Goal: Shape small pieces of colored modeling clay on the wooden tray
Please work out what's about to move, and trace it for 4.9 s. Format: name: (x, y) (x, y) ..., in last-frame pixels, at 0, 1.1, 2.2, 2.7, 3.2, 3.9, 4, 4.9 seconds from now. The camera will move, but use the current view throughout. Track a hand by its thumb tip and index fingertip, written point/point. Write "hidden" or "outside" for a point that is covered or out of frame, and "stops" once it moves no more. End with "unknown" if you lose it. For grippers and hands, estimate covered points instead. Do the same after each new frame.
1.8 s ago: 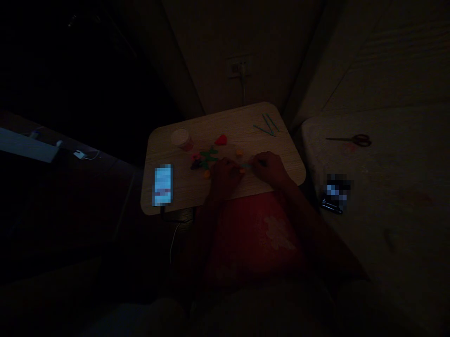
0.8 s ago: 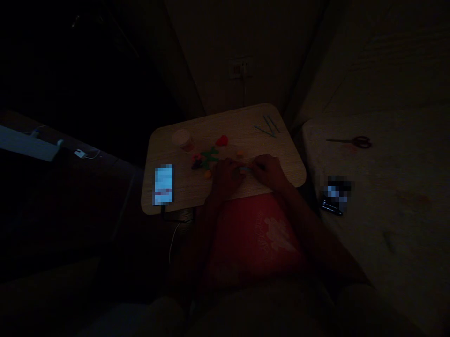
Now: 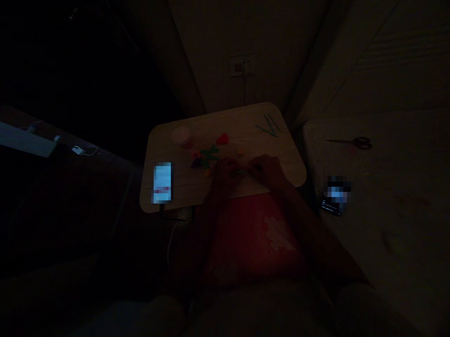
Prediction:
green modeling stick: (245, 169) (244, 167) (249, 168) (250, 170) (252, 176) (248, 176) stops
left hand: (242, 173)/(242, 170) (242, 174)/(241, 170) (242, 179)/(242, 170) (246, 180)/(242, 171) stops
right hand: (248, 167)/(249, 171) (248, 167)/(248, 171) (253, 166)/(254, 171) (252, 167)/(254, 173) (255, 176)/(254, 178) (251, 177)/(250, 178) stops

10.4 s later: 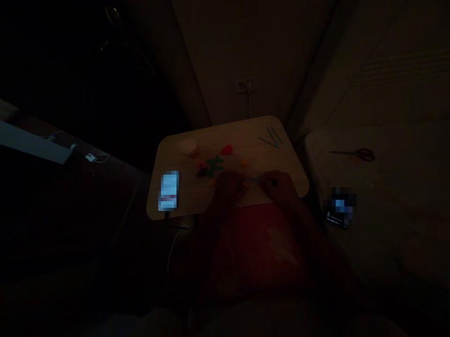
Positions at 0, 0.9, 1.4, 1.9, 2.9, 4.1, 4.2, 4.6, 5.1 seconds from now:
tiny orange clay piece: (245, 183) (241, 179) (238, 177) hidden hidden (244, 183) (243, 182) (245, 182) (247, 185)
left hand: (247, 187)/(246, 180) (243, 186)/(245, 178) (239, 178)/(239, 176) (243, 185)/(243, 175) (244, 185)/(244, 174) (244, 184)/(245, 179) (243, 182)/(245, 180) (246, 184)/(246, 181) (248, 186)/(247, 183)
right hand: (261, 180)/(258, 183) (252, 182)/(252, 187) (255, 178)/(253, 182) (251, 182)/(251, 185) (250, 178)/(250, 180) (260, 172)/(261, 179) (257, 174)/(258, 180) (255, 175)/(255, 182) (255, 177)/(253, 183)

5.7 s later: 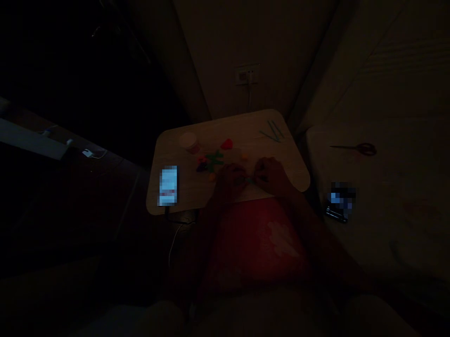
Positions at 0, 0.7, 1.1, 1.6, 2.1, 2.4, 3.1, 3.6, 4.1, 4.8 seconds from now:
left hand: (248, 182)/(247, 178) (241, 156)/(243, 152) (241, 153)/(242, 151) (238, 157)/(239, 153) (241, 155)/(239, 152) (239, 154)/(241, 151) (241, 157)/(241, 155) (241, 157)/(240, 156) stops
right hand: (253, 178)/(255, 181) (251, 173)/(256, 174) (247, 171)/(254, 171) (248, 162)/(251, 159) (245, 160)/(243, 157) (245, 160)/(242, 158) (246, 158)/(243, 159) (247, 159)/(243, 160) (247, 158)/(246, 156) (249, 154)/(250, 165)

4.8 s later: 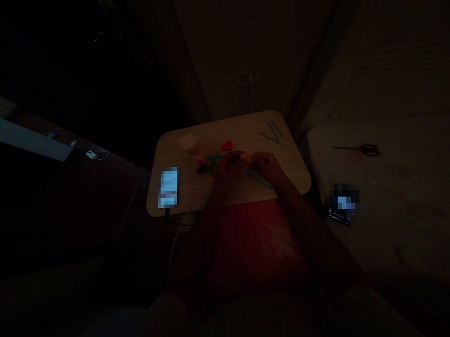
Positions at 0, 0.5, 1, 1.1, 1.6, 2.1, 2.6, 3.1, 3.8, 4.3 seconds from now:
green modeling stick: (259, 179) (259, 179) (259, 179) (259, 179) (259, 179) (253, 175) (252, 173) (253, 171) (255, 165) hidden
yellow clay piece: hidden hidden hidden hidden (211, 178) (211, 178) (211, 178) (214, 178) (219, 177) (240, 176)
left hand: (244, 161)/(241, 154) (243, 160)/(240, 158) (241, 157)/(239, 155) (240, 157)/(240, 155) (240, 158)/(241, 152) (239, 159)/(239, 153) (240, 159)/(238, 153) (214, 178)/(208, 173) (224, 174)/(222, 173) (245, 174)/(244, 179)
right hand: (250, 155)/(250, 166) (246, 161)/(246, 162) (246, 160)/(246, 160) (249, 159)/(248, 158) (253, 165)/(252, 161) (255, 174)/(254, 173) (255, 172)/(255, 172) (255, 170)/(255, 170) (251, 172)/(251, 164) (241, 179)/(240, 177)

